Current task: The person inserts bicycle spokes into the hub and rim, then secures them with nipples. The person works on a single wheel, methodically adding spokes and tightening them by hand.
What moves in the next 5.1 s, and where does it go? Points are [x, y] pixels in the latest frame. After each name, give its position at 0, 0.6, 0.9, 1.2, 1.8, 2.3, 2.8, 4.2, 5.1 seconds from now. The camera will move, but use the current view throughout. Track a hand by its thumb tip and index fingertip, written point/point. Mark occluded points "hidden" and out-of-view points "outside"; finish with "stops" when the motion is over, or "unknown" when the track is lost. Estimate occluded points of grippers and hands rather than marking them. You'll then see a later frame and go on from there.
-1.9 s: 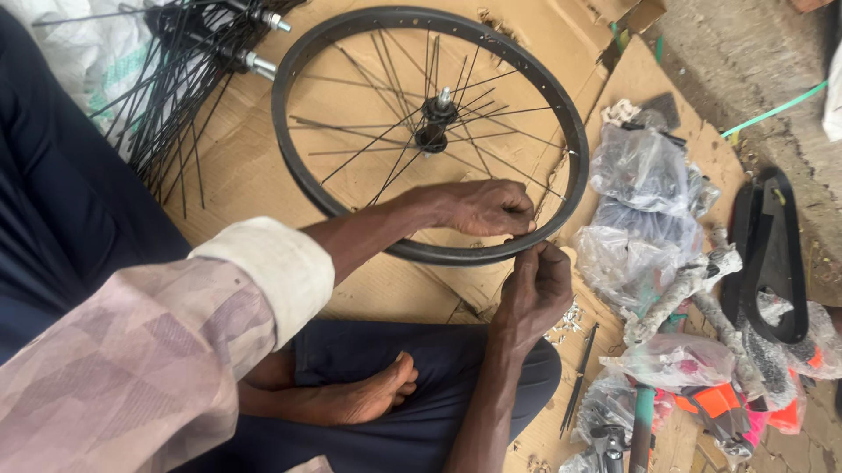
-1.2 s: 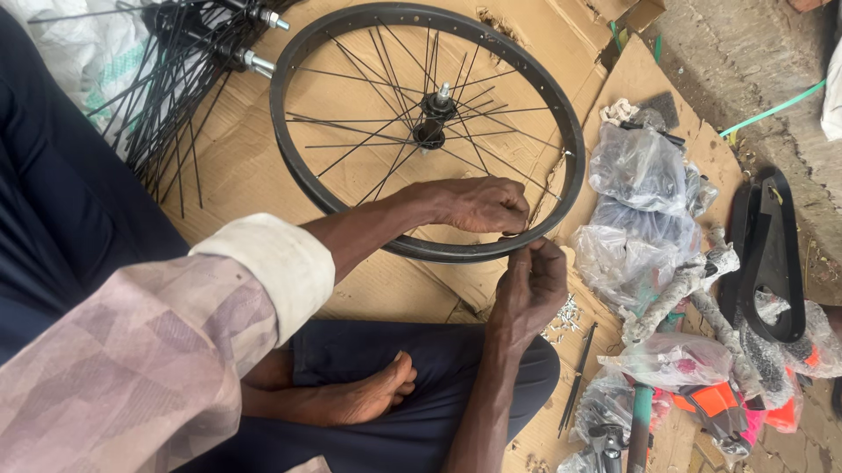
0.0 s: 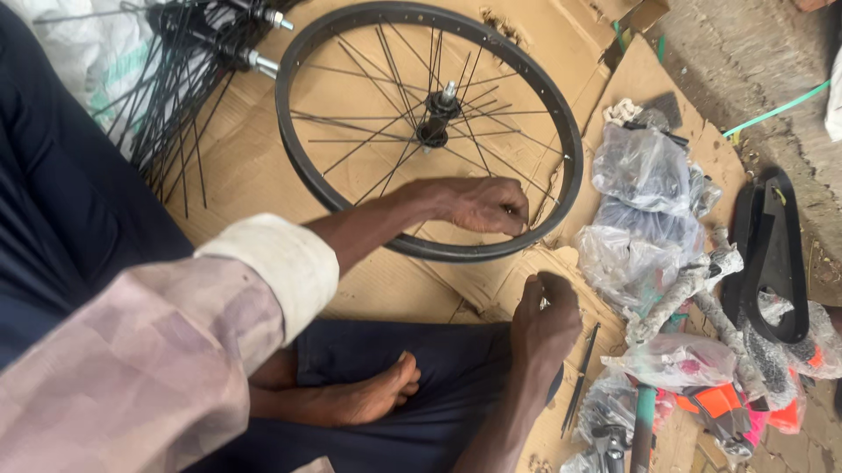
black spoked bicycle wheel: [430, 130] [429, 131] [426, 129] [426, 131] [429, 133] [427, 134] [437, 132] [437, 162] [425, 165]
left hand: [518, 235]/[499, 234] [519, 227]/[489, 225] [521, 226]/[499, 228] [519, 226]/[495, 228] [516, 231]/[505, 229] [526, 232]/[511, 230] [526, 235]/[507, 236] [535, 241]/[513, 252] [523, 252]/[516, 258]
right hand: [532, 270]/[538, 267] [486, 459]/[441, 447] outside outside outside/[363, 465] [416, 467]/[367, 441] [313, 388]/[292, 370] [543, 275]/[544, 268] [531, 281]/[529, 275]

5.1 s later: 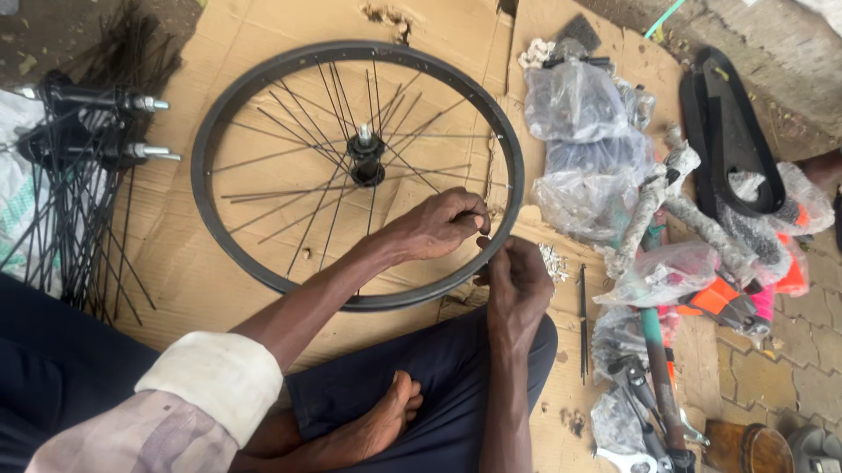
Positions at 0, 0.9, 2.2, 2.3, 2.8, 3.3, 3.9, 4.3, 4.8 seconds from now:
black spoked bicycle wheel: [358, 173] [347, 174] [359, 178] [359, 178] [364, 183] stops
left hand: [482, 222]/[479, 229] [484, 224]/[480, 224] [493, 225]/[490, 224] [487, 228]/[486, 226] [492, 231]/[494, 227] [498, 238]/[498, 233] [492, 239]/[495, 233] stops
right hand: [498, 247]/[495, 241] [485, 262]/[488, 255] [512, 258]/[522, 253] [516, 261]/[521, 251] [512, 267]/[519, 259] [508, 267]/[525, 262] [521, 273]/[528, 263] [509, 274]/[521, 272] [507, 269]/[523, 262]

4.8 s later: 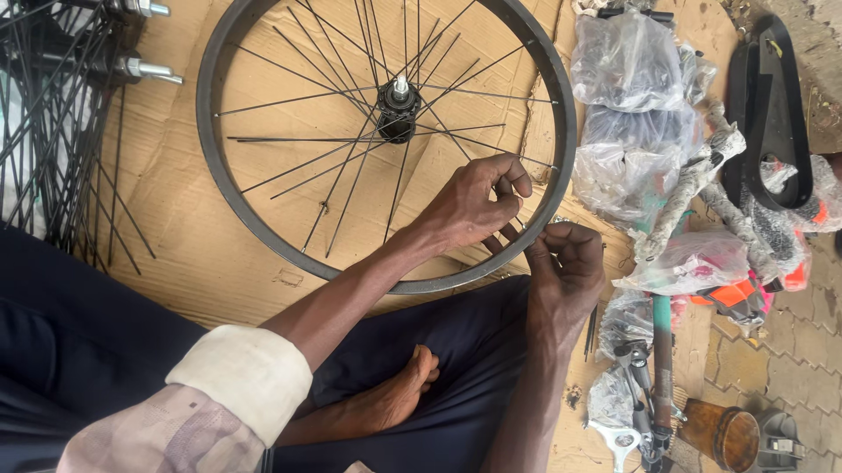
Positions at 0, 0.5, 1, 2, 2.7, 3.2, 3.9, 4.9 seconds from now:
black spoked bicycle wheel: [387, 126] [382, 118] [380, 112] [385, 109] [375, 107] [379, 111] stops
left hand: [515, 204]/[520, 195] [521, 207]/[532, 176] [518, 186]/[529, 158] [488, 166]/[493, 131] [399, 153]/[332, 134] [405, 136]/[390, 119] [401, 186]/[408, 156] [484, 183]/[473, 189]
right hand: [531, 237]/[550, 231] [526, 220]/[530, 212] [520, 213]/[524, 205] [528, 202]/[526, 197] [525, 228]/[561, 213] [560, 232]/[564, 228] [522, 257]/[516, 254] [546, 204]/[540, 207]

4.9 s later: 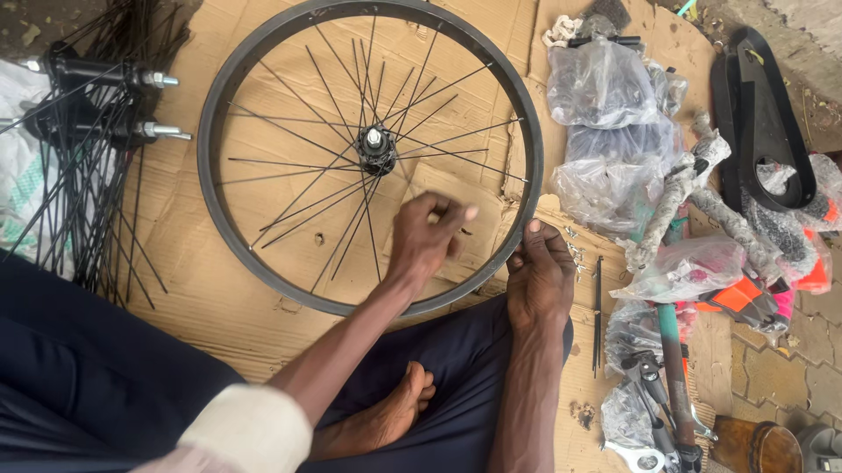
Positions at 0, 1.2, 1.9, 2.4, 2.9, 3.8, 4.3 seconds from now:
left hand: [473, 210]/[464, 215] [499, 233]/[504, 234] [493, 225]/[496, 224] [498, 228]/[499, 226] [497, 228]/[497, 227] [501, 207]/[501, 184] [502, 205]/[504, 175]
right hand: [536, 224]/[531, 227] [532, 237]/[532, 224] [513, 249]/[522, 245] [510, 253]/[517, 251] [509, 250]/[522, 245] [503, 229]/[505, 225] [505, 222]/[506, 219]

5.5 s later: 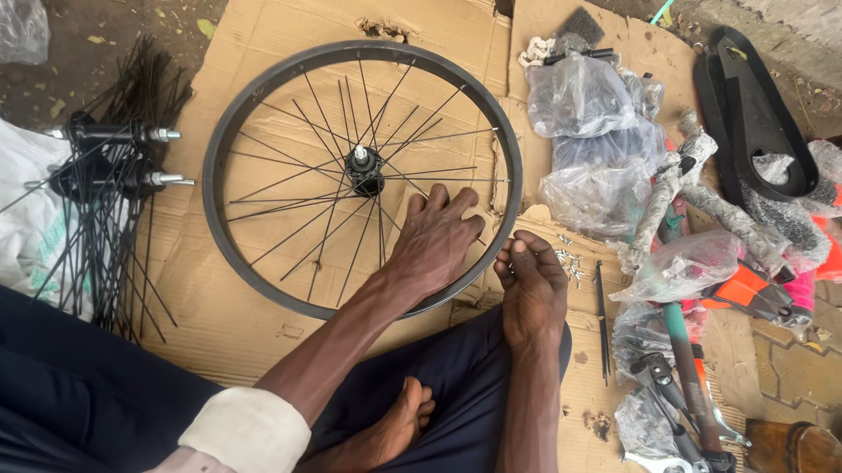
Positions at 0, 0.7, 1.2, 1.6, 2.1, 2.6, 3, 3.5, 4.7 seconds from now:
left hand: [461, 237]/[477, 224] [487, 232]/[490, 233] [481, 238]/[487, 232] [481, 237]/[487, 232] [481, 237]/[485, 232] [479, 234]/[485, 230] [478, 234]/[484, 230] [476, 230]/[480, 225] [478, 238]/[486, 226]
right hand: [520, 247]/[520, 236] [515, 255]/[520, 246] [506, 271]/[514, 265] [504, 273]/[513, 269] [511, 265]/[515, 255] [503, 266]/[517, 254] [499, 262]/[503, 253] stops

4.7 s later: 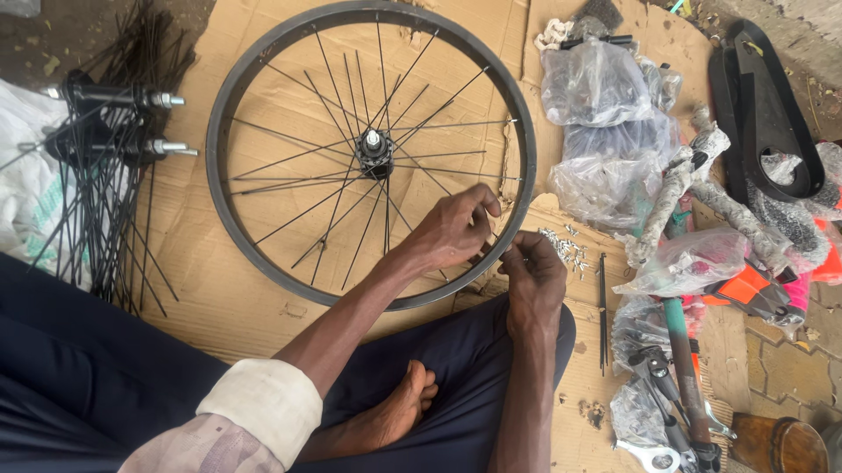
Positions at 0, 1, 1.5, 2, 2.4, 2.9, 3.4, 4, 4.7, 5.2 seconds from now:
left hand: [484, 223]/[493, 212] [498, 227]/[500, 197] [502, 215]/[507, 183] [490, 215]/[503, 187] [496, 221]/[503, 186] [502, 221]/[509, 184] [498, 214]/[510, 183] [506, 223]/[504, 182] [513, 213]/[520, 178] [271, 171]/[220, 131]
right hand: [503, 244]/[504, 241] [497, 238]/[498, 232] [497, 235]/[499, 224] [496, 239]/[505, 227] [499, 233]/[506, 227] [498, 234]/[504, 228] [495, 236]/[506, 227] [497, 236]/[506, 225] [498, 233]/[509, 221] [500, 222]/[503, 218]

